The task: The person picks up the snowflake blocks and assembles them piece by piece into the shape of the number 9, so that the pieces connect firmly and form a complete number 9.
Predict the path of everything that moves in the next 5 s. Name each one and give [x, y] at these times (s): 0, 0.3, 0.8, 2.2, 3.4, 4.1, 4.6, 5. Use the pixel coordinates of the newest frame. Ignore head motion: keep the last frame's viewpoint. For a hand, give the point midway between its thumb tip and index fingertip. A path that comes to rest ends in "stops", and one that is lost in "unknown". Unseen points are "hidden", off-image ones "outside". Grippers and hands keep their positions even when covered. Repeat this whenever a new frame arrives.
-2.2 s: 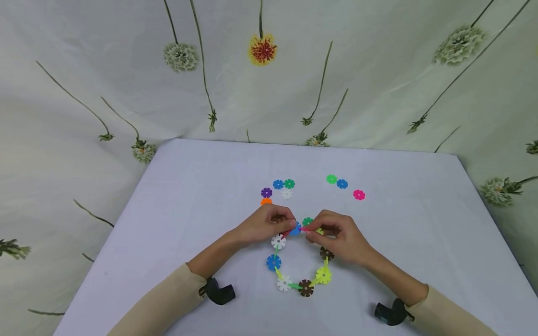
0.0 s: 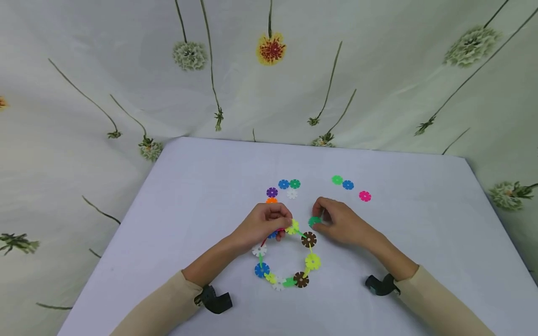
multicolored snowflake block ring assembly: [287, 255] [288, 256] [292, 258] [294, 261] [295, 259] [296, 260] [295, 262] [299, 266]
dark green snowflake block: [315, 222] [310, 222] [310, 225] [307, 225] [306, 222] [306, 225] [303, 227] [296, 228]
pink snowflake block: [365, 196] [365, 196] [365, 196] [365, 196] [340, 206] [318, 221] [313, 222] [312, 223]
left hand: [281, 223] [283, 223] [286, 224] [287, 223] [286, 221] [287, 223] [288, 222] [297, 222]
right hand: [303, 223] [302, 220] [305, 227] [321, 211] [331, 203] [309, 218] [304, 219] [303, 213]

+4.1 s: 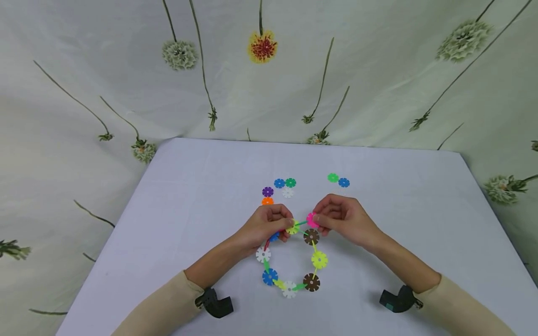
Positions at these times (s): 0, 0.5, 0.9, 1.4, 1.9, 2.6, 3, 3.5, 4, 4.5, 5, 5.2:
multicolored snowflake block ring assembly: [292, 259] [291, 262] [295, 265] [285, 262] [286, 266] [291, 271] [294, 277] [298, 276] [302, 273] [297, 273] [295, 275] [293, 276]
dark green snowflake block: [301, 224] [298, 226] [292, 227] [284, 229] [284, 230] [289, 235] [291, 237] hidden hidden hidden hidden hidden
pink snowflake block: [313, 220] [308, 221] [307, 222] [292, 219] [293, 222] [301, 226] [301, 231] [303, 231] [298, 228] [298, 227] [299, 230] [299, 232]
blue snowflake block: [344, 182] [344, 182] [344, 182] [343, 182] [341, 184] [310, 218] [308, 224] [311, 224] [304, 218] [306, 218] [307, 221] [307, 223]
light green snowflake block: [333, 178] [333, 178] [333, 178] [333, 178] [333, 178] [333, 178] [333, 178] [333, 178] [334, 178] [332, 178] [317, 209] [315, 214]
right hand: [304, 217] [299, 218] [298, 212] [332, 180] [330, 181] [303, 219] [301, 225] [301, 220] [323, 179] [323, 178] [306, 203] [303, 209]

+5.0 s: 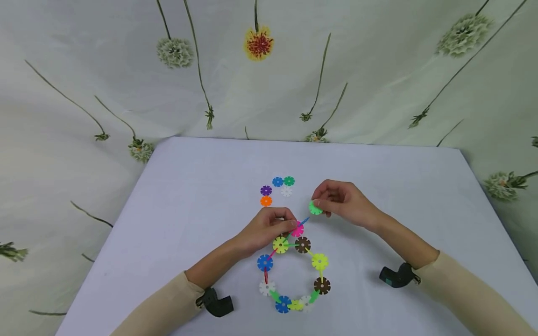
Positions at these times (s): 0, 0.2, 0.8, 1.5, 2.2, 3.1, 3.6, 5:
light green snowflake block: [315, 208] [313, 213] [310, 216] [305, 220] [309, 223] [310, 222] [311, 220] [306, 218]
right hand: [304, 203] [301, 208] [300, 211] [298, 215] [300, 218] [302, 216] [301, 215] [295, 213]

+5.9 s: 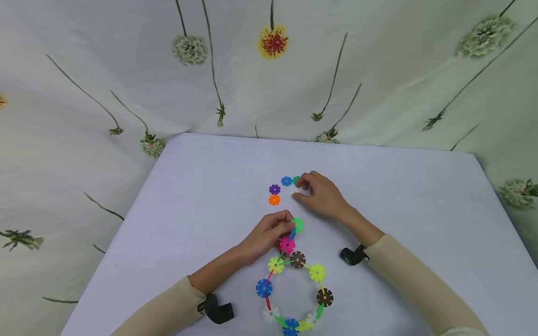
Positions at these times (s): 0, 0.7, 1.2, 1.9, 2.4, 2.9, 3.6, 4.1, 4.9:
multicolored snowflake block ring assembly: [294, 294] [292, 294] [290, 296] [288, 297] [278, 298] [282, 290] [277, 286] stops
dark green snowflake block: [282, 256] [281, 256] [280, 256] [280, 257] [275, 257] [277, 250] stops
pink snowflake block: [288, 245] [287, 246] [286, 246] [288, 247] [284, 248] [285, 240] [280, 238] [280, 238] [283, 241]
white snowflake block: [295, 190] [296, 192] [297, 196] [306, 216] [308, 224] [301, 212] [296, 208] [298, 209] [304, 215]
dark green snowflake block: [297, 180] [297, 180] [297, 180] [297, 180] [297, 180] [297, 180] [300, 181] [306, 198] [308, 207]
right hand: [285, 192] [284, 192] [288, 194] [297, 214] [300, 222] [297, 195] [288, 180] [295, 192] [298, 203]

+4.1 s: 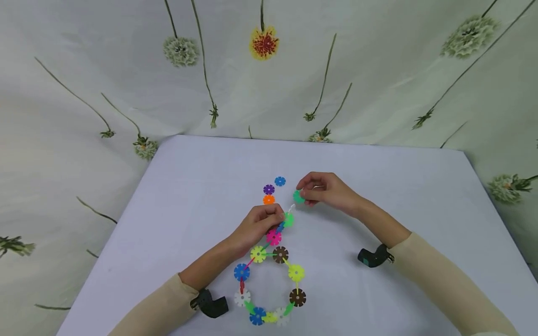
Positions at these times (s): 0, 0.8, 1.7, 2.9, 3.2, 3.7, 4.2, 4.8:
multicolored snowflake block ring assembly: [270, 286] [268, 288] [280, 295] [266, 297] stops
dark green snowflake block: [266, 246] [268, 248] [269, 258] [247, 265] [246, 265] [248, 263] stops
pink snowflake block: [274, 238] [277, 241] [275, 247] [251, 253] [250, 254] [252, 252] stops
blue snowflake block: [280, 227] [284, 231] [280, 237] [255, 242] [255, 243] [257, 241] stops
light green snowflake block: [288, 219] [292, 224] [284, 226] [260, 232] [259, 232] [262, 231] stops
white snowflake block: [292, 208] [296, 214] [288, 215] [265, 220] stops
dark green snowflake block: [299, 197] [302, 206] [293, 207] [271, 212] [270, 213] [272, 213] stops
orange snowflake block: [269, 200] [269, 200] [269, 200] [270, 200] [275, 203] [285, 209] [282, 210] [280, 209]
left hand: [274, 220] [278, 223] [278, 210] [255, 213] [254, 214] [258, 213] [259, 213] [261, 210]
right hand: [289, 191] [291, 203] [283, 200] [260, 200] [266, 202] [277, 211] [273, 212] [272, 211]

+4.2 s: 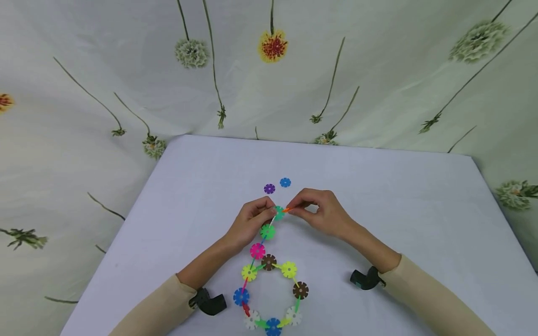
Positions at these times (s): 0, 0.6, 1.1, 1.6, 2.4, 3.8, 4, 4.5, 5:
orange snowflake block: [288, 210] [286, 209] [281, 209] [281, 208] [284, 211] [275, 211] stops
blue snowflake block: [285, 182] [285, 182] [285, 182] [286, 186] [295, 206] [284, 205] stops
purple snowflake block: [269, 189] [269, 189] [269, 189] [269, 189] [269, 189] [269, 188] [271, 189] [293, 195] [300, 202]
right hand: [279, 212] [278, 211] [277, 184] [279, 184] [286, 201] [258, 189] [260, 189] [287, 196] [294, 204]

